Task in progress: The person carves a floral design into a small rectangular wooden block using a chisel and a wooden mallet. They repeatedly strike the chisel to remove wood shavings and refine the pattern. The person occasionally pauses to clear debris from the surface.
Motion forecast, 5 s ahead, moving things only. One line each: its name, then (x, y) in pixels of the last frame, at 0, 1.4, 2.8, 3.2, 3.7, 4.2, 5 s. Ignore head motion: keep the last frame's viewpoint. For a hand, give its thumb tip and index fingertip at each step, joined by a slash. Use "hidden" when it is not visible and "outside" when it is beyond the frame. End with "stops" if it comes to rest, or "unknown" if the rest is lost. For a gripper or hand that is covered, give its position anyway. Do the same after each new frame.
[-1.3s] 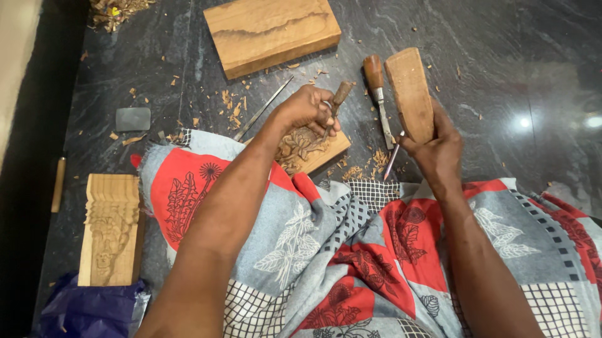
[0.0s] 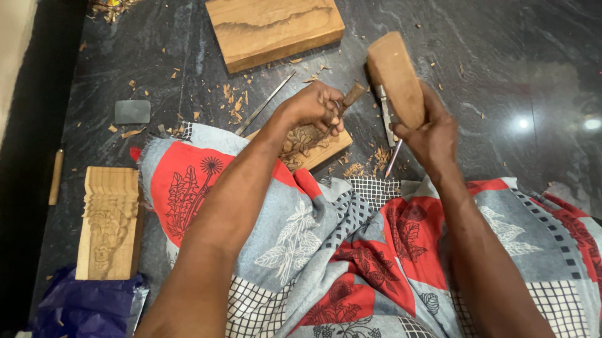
wooden block mallet: (397, 81) (410, 93) (387, 74) (421, 88) (417, 86) (387, 91) (401, 92)
small carving chisel with dull brown handle: (345, 103) (343, 98) (345, 105) (340, 92) (345, 105) (347, 108) (350, 113)
right hand: (393, 124)/(418, 79) (398, 136)/(424, 96) (395, 116)/(412, 65) (411, 132)/(438, 91) (403, 132)/(435, 90) (404, 140)/(416, 91) (397, 136)/(427, 90)

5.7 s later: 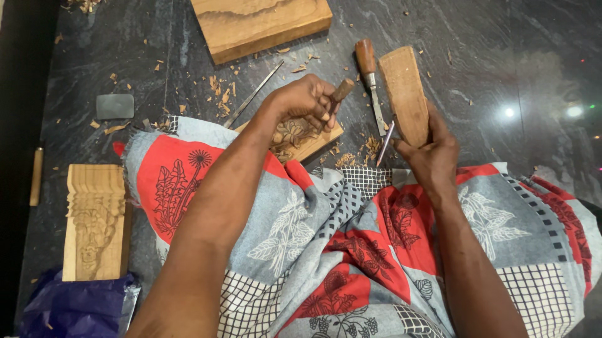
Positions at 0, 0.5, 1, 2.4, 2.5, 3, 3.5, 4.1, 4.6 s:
wooden block mallet: (405, 96) (406, 90) (405, 112) (360, 139) (360, 140) (372, 116) (378, 105) (342, 107) (386, 90)
small carving chisel with dull brown handle: (337, 98) (344, 110) (310, 73) (291, 114) (290, 115) (303, 120) (288, 115) (310, 126) (288, 110)
left hand: (326, 118)/(336, 113) (329, 126)/(339, 126) (316, 90)/(320, 84) (302, 121)/(302, 114) (302, 120)/(305, 114) (309, 124)/(312, 123) (300, 121)/(302, 119) (308, 130)/(314, 126) (303, 119)/(303, 112)
right hand: (395, 141)/(421, 100) (391, 136)/(426, 93) (392, 156)/(414, 118) (366, 176)/(376, 141) (365, 178)/(377, 141) (378, 159)/(401, 116) (380, 152)/(417, 105) (378, 149)/(377, 101) (389, 143)/(431, 91)

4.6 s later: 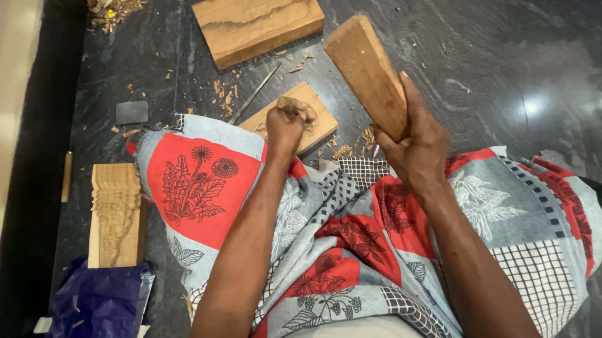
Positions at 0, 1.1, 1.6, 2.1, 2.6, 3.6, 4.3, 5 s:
wooden block mallet: (368, 77) (319, 84) (361, 74) (352, 71) (354, 67) (364, 66) (364, 66) (359, 69)
small carving chisel with dull brown handle: (290, 107) (303, 114) (295, 107) (295, 104) (302, 96) (303, 99) (309, 99) (314, 104)
left hand: (304, 115)/(303, 108) (307, 115)/(308, 113) (308, 113)/(306, 108) (307, 112)/(305, 108) (311, 111)/(310, 106) (312, 114)/(312, 106) (318, 115)/(315, 109) (318, 119)/(317, 113)
right hand: (376, 127)/(405, 74) (356, 124)/(352, 74) (372, 127)/(398, 71) (360, 124)/(387, 67) (359, 121)/(393, 61) (364, 121)/(400, 64) (363, 122)/(402, 63) (362, 120)/(395, 68)

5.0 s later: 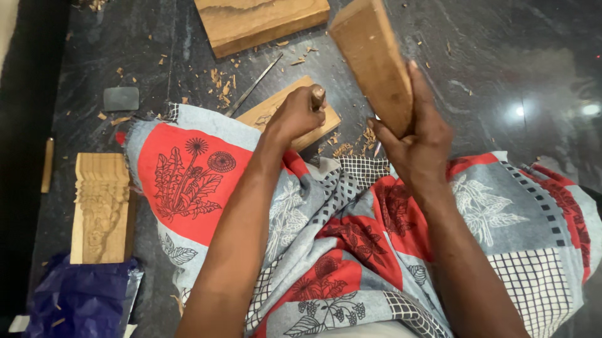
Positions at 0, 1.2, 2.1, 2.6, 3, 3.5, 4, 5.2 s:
wooden block mallet: (373, 66) (376, 71) (355, 80) (329, 97) (393, 120) (361, 130) (357, 126) (355, 129)
small carving chisel with dull brown handle: (317, 99) (298, 99) (307, 103) (298, 87) (288, 71) (267, 50) (278, 50) (283, 66)
left hand: (320, 114)/(320, 108) (315, 113)/(313, 101) (315, 115)/(317, 109) (319, 116)/(324, 113) (303, 72)/(308, 66) (281, 53)/(280, 46) (290, 51)/(290, 46) (292, 66)/(293, 58)
right hand: (371, 121)/(414, 68) (380, 126)/(416, 67) (371, 126)/(396, 74) (371, 128)/(363, 92) (380, 158)/(390, 138) (354, 159)/(357, 151) (350, 154)/(351, 142) (349, 158)/(352, 148)

